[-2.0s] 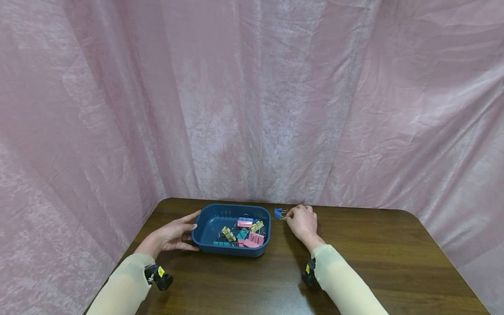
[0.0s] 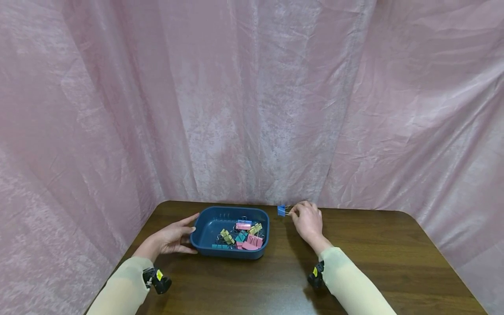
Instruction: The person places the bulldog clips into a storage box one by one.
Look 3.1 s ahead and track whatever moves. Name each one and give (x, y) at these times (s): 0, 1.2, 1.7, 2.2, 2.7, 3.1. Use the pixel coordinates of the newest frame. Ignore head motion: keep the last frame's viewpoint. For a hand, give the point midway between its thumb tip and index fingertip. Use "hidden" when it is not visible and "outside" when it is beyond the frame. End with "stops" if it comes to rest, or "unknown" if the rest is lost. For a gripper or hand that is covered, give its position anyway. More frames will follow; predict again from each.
blue binder clip: (282, 211) (284, 205) (281, 202) (277, 199) (263, 199) (262, 200)
right hand: (288, 213) (290, 208) (288, 205) (285, 202) (272, 202) (271, 203)

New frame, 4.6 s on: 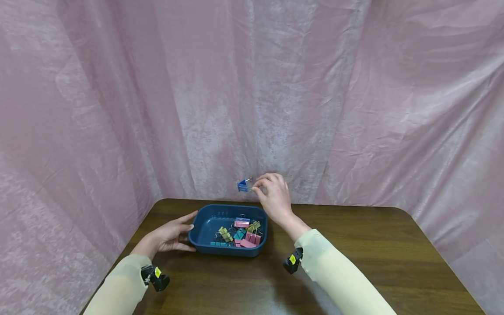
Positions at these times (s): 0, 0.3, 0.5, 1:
blue binder clip: (243, 186) (241, 189) (240, 190) (236, 197)
right hand: (251, 189) (249, 191) (248, 193) (243, 198)

